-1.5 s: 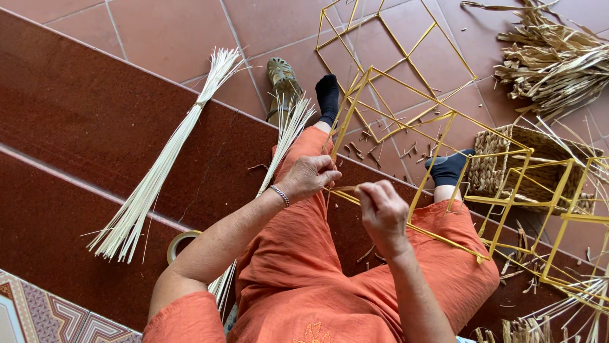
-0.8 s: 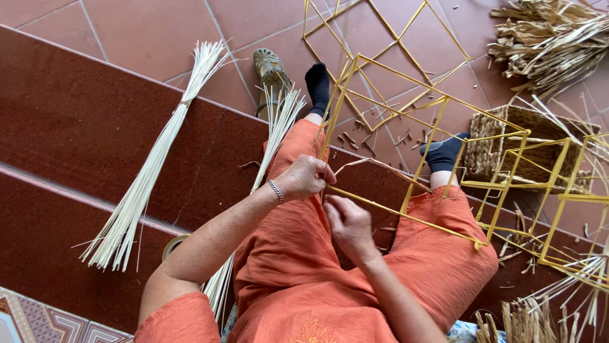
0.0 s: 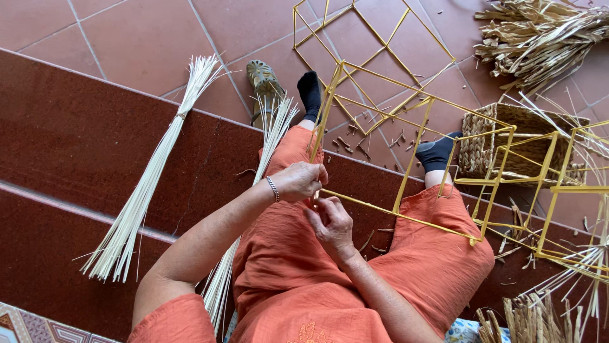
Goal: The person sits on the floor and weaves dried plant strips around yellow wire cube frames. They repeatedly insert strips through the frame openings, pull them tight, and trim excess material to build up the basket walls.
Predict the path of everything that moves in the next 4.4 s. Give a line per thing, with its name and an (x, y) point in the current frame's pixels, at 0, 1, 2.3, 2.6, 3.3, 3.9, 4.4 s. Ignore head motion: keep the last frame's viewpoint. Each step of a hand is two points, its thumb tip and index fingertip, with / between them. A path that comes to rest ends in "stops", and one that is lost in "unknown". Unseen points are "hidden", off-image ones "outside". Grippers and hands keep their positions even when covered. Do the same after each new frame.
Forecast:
thinner bundle of pale reeds: (258, 177) (258, 177) (258, 177) (258, 177) (239, 209) (218, 196) (210, 191)
short dried plant strip: (316, 198) (346, 174) (332, 195) (329, 197) (332, 199) (333, 197) (326, 191)
left hand: (320, 184)/(321, 182) (315, 192)/(319, 192) (324, 194)/(328, 193) (273, 170)/(276, 166) (237, 216)/(236, 219) (218, 195)/(217, 197) (211, 202)/(212, 202)
right hand: (309, 209)/(316, 203) (340, 181)/(348, 182) (334, 206)/(335, 196) (328, 203)/(330, 202) (330, 201)/(331, 202) (331, 200)/(332, 200) (323, 199)/(325, 195)

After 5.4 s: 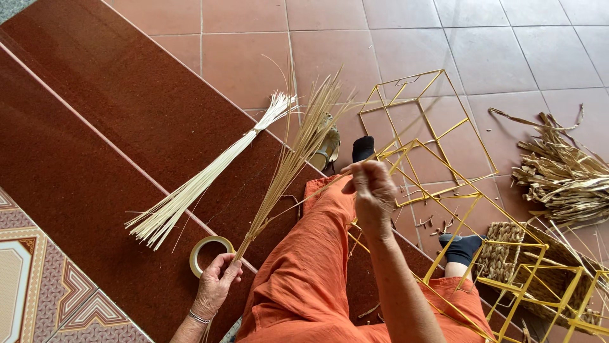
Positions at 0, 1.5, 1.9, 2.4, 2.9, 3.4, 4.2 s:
yellow wire basket frame: (447, 238) (445, 244) (441, 245) (444, 247) (441, 247) (439, 249) (436, 245)
thinner bundle of pale reeds: (247, 241) (290, 231) stops
short dried plant strip: hidden (355, 272) (361, 259) (370, 261) (380, 247) (389, 237) (360, 258)
single thin pale reed: (319, 191) (224, 242) (366, 146) (348, 164) (347, 166) (337, 178) (335, 166)
left hand: (241, 260)/(242, 257) (305, 256)/(315, 246) (393, 217)/(394, 209) (369, 234)/(366, 234) (369, 240)/(365, 234) (359, 251)/(364, 251) (358, 253)/(359, 250)
right hand: (357, 167)/(356, 169) (359, 267)/(370, 252) (358, 272)/(361, 270) (370, 272)/(374, 269) (385, 242)/(393, 240) (356, 273)/(358, 264) (352, 263)/(352, 258)

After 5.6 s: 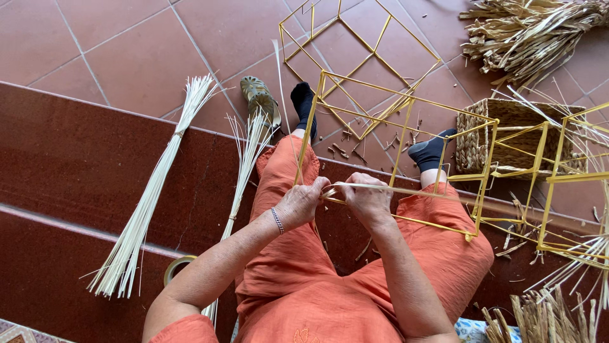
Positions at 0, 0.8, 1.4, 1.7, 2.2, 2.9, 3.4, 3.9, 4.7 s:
thinner bundle of pale reeds: (231, 219) (231, 219) (231, 219) (231, 219) (231, 219) (206, 216) (241, 245) (232, 240) (216, 188)
short dried plant strip: (330, 192) (337, 196) (339, 200) (333, 204) stops
single thin pale reed: (286, 119) (278, 138) (266, 113) (270, 126) stops
single thin pale reed: hidden hidden hidden hidden hidden hidden (292, 116) (322, 121) (378, 163)
left hand: (322, 201)/(324, 186) (331, 196)/(334, 185) (336, 192)/(338, 191) (326, 191)/(334, 191) (240, 199)/(229, 198) (214, 214)/(217, 214) (242, 252)/(243, 248) (233, 245)/(235, 243) (255, 208)/(244, 185)
right hand: (335, 185)/(349, 186) (335, 202)/(340, 203) (348, 197)/(351, 195) (336, 211)/(339, 210) (335, 211)/(337, 209) (340, 198)/(348, 200) (307, 114)/(301, 108) (377, 72)/(364, 78) (574, 89)/(554, 93)

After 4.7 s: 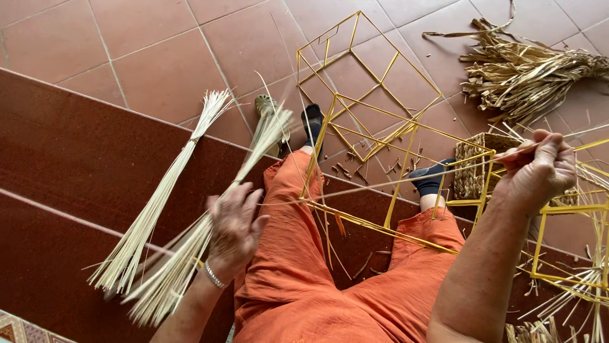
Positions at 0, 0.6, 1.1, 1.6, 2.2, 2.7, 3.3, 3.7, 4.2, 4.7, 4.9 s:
thinner bundle of pale reeds: (228, 195) (241, 187) stops
short dried plant strip: (340, 225) (340, 225) (337, 227) (343, 226) (356, 198) (341, 197) (319, 243) (341, 227) (352, 214) (357, 203) (349, 229)
single thin pale reed: (381, 186) (314, 125) (311, 125) (307, 139) (307, 146) (306, 156) (325, 159) (303, 145) stops
left hand: (263, 217)/(255, 194) (302, 209)/(306, 202) (343, 169)/(340, 167) (337, 205)/(335, 203) (334, 218)/(336, 214) (331, 224)/(334, 222) (331, 216)/(333, 210) (335, 212)/(334, 212) (333, 225)/(337, 211) (333, 223)/(338, 225) (337, 222)/(342, 217)
right hand: (559, 133)/(542, 135) (473, 184)/(450, 185) (340, 239)/(342, 234) (347, 239)/(350, 232) (352, 201)/(359, 196) (329, 242)/(327, 235) (324, 241)/(328, 237) (340, 238)/(343, 232) (356, 208)/(364, 215) (353, 229)/(360, 226) (347, 241)/(353, 234)

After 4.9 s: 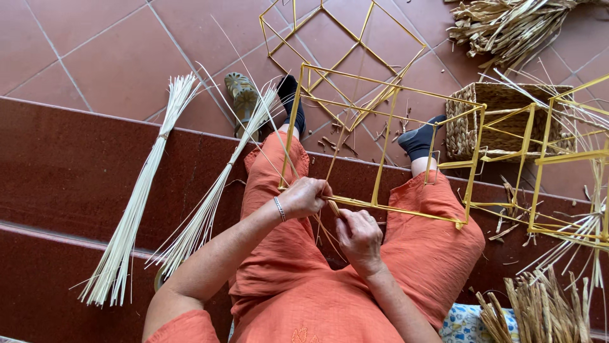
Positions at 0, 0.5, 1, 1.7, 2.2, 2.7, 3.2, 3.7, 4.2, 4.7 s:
short dried plant strip: (334, 207) (339, 196) (329, 170) (348, 198) (347, 196) (348, 195) (347, 196) (341, 196) (337, 202) (333, 205)
single thin pale reed: (274, 124) (271, 123) (266, 110) (271, 119) stops
single thin pale reed: hidden hidden hidden hidden (203, 196) (156, 248) (186, 222) outside (207, 149) (306, 133)
left hand: (325, 199)/(330, 192) (329, 202)/(334, 195) (323, 192)/(328, 174) (203, 196)/(199, 195) (197, 201)/(195, 200) (188, 206)/(188, 205) (169, 242)/(176, 238) outside (256, 175)/(258, 172) (331, 188)/(333, 186)
right hand: (336, 217)/(342, 209) (345, 185)/(352, 186) (341, 208)/(341, 205) (348, 205)/(348, 203) (347, 203)/(347, 202) (348, 202)/(348, 202) (346, 202)/(346, 202) (339, 202)/(339, 204) (339, 210)/(339, 209) (332, 212)/(332, 209)

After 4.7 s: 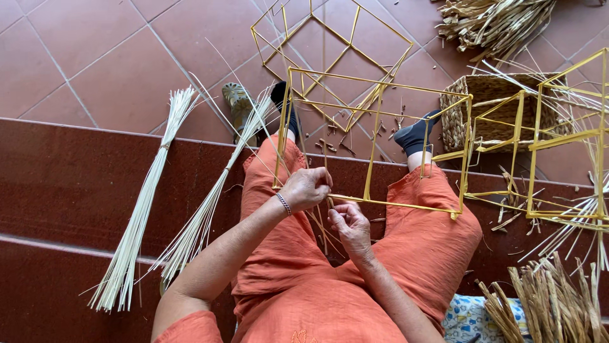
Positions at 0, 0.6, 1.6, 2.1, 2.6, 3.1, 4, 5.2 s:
yellow wire basket frame: (373, 141) (372, 143) (373, 142) (357, 143) (359, 148) (351, 145) (351, 141) (372, 146)
short dried plant strip: (331, 203) (329, 204) (330, 194) (307, 212) (282, 208) (268, 201) hidden hidden
single thin pale reed: (300, 133) (319, 117) (309, 119) (297, 153) (287, 182) (279, 208) (264, 168) (304, 140)
long dried plant strip: hidden hidden hidden hidden hidden outside (398, 338) (403, 280)
left hand: (327, 186)/(329, 184) (329, 168)/(331, 168) (327, 195)/(325, 187) (302, 207)/(307, 200) (278, 200)/(280, 194) (272, 204)/(284, 192) (284, 197)/(285, 196) (327, 196)/(323, 195)
right hand: (331, 210)/(331, 207) (329, 213)/(328, 208) (332, 184)/(334, 184) (308, 225)/(308, 215) (287, 223)/(291, 213) (468, 316)/(468, 314) (417, 332)/(413, 330) (341, 241)/(343, 223)

